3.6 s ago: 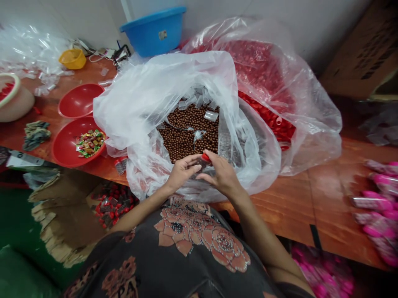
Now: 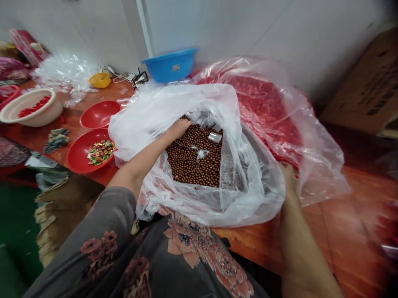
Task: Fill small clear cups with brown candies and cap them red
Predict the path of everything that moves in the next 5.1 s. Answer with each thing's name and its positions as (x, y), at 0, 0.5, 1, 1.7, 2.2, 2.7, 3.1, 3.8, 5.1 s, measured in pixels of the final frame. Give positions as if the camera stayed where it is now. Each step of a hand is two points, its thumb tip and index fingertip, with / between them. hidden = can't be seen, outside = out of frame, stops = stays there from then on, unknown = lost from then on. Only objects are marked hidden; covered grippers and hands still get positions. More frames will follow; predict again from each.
small clear plastic cup: hidden hidden (180, 171) (192, 160) (192, 164) (198, 176) (201, 181) (197, 182) (197, 191)
red plastic cap: hidden hidden hidden (277, 190) (217, 178) (211, 170) (218, 173) (203, 180) (202, 183)
left hand: (184, 129)/(191, 128) (182, 129)/(186, 128) (183, 173)/(181, 167) (194, 164)/(191, 159) (193, 168)/(192, 161) (196, 181)/(199, 171) (199, 188)/(203, 178) (199, 188)/(203, 180) (196, 169)/(203, 184)

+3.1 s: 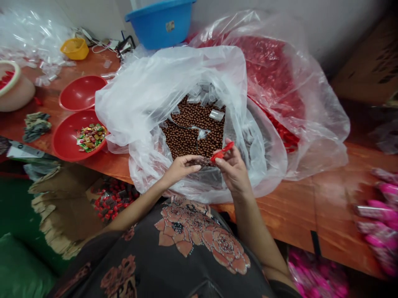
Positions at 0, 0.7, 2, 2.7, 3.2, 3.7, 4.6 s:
small clear plastic cup: (203, 161) (199, 163) (200, 171) (196, 168) (189, 161) (185, 157) (192, 167)
red plastic cap: (221, 152) (206, 160) (204, 163) (197, 157) (196, 152) (192, 148) (200, 161)
left hand: (202, 168)/(205, 158) (202, 169)/(205, 160) (198, 149)/(205, 164) (193, 149)/(203, 148) (185, 141)/(201, 145) (176, 138)/(194, 141) (190, 147)/(205, 154)
right hand: (216, 159)/(224, 142) (209, 167)/(207, 158) (193, 175)/(200, 156) (195, 174)/(197, 153) (211, 148)/(210, 143) (206, 154)/(203, 155) (207, 155)/(200, 148)

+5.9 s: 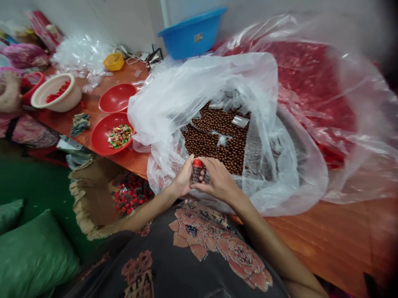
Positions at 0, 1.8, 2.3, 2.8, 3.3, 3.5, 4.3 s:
small clear plastic cup: (185, 128) hidden (202, 151) (210, 144) (211, 143) (210, 146) (221, 164)
red plastic cap: hidden hidden hidden (343, 168) (330, 166) (313, 164) (232, 157)
left hand: (194, 155)/(207, 163) (180, 130)/(188, 128) (202, 154)/(200, 149) (211, 146)/(207, 144) (212, 148)/(210, 142) (211, 150)/(208, 145) (214, 167)/(215, 162)
right hand: (193, 184)/(195, 159) (311, 146)/(308, 152) (311, 157)/(312, 154) (323, 162)/(345, 167) (311, 176)/(311, 177) unknown

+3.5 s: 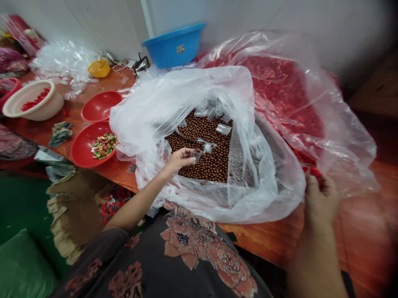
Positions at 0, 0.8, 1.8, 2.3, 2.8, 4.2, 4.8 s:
small clear plastic cup: (196, 156) (205, 176) (199, 177) (198, 175) (197, 178) (199, 181) (199, 188)
red plastic cap: (293, 169) (217, 166) (215, 167) (217, 162) (201, 168) (200, 170) (197, 172)
left hand: (197, 159)/(195, 153) (200, 177)/(202, 171) (200, 184)/(203, 170) (200, 181)/(203, 168) (201, 184)/(206, 173) (202, 183)/(208, 174) (188, 163)/(205, 165)

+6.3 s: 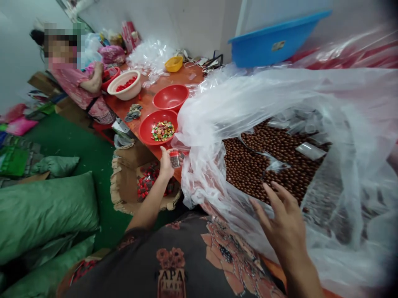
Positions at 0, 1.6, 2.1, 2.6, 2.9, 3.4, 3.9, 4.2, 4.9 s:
small clear plastic cup: hidden (247, 166) (248, 166) (258, 165) (261, 164) (266, 163) (277, 176) (279, 187) (277, 190)
red plastic cap: hidden outside outside (382, 248) (333, 222) (302, 201) (306, 191) (292, 180) (287, 185)
left hand: (163, 143)/(177, 149) (249, 169)/(247, 167) (257, 171)/(249, 167) (260, 170)/(253, 164) (263, 169)/(261, 161) (270, 171)/(265, 161) (273, 181)/(272, 173) (275, 190)/(277, 182) (280, 197)/(279, 185)
right hand: (251, 199)/(263, 181) outside outside outside (368, 234)/(349, 219) (311, 206)/(304, 197) (311, 197)/(312, 184) (301, 189)/(295, 176) (266, 199)/(289, 180)

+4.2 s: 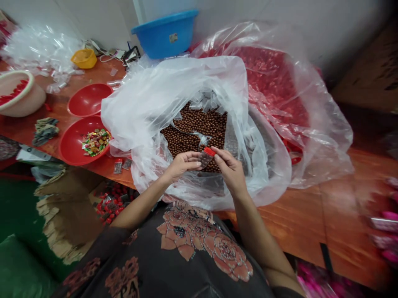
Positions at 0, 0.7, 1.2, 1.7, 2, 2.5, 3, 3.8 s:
small clear plastic cup: (205, 160) (203, 164) (190, 166) (187, 166) (195, 173) (195, 170) (191, 168) (195, 179)
red plastic cap: (210, 151) (207, 157) (197, 157) (193, 156) (200, 164) (198, 160) (197, 158) (196, 168)
left hand: (202, 164)/(203, 156) (205, 168)/(204, 159) (190, 150)/(200, 151) (185, 151)/(198, 148) (194, 152)/(207, 161) (193, 146)/(210, 155) (191, 147)/(206, 148) (190, 153)/(201, 172)
right hand: (216, 156)/(210, 147) (201, 173)/(206, 153) (207, 162)/(207, 148) (212, 155)/(209, 151) (202, 158)/(197, 157) (206, 164)/(197, 156) (210, 164)/(206, 159) (190, 184)/(192, 163)

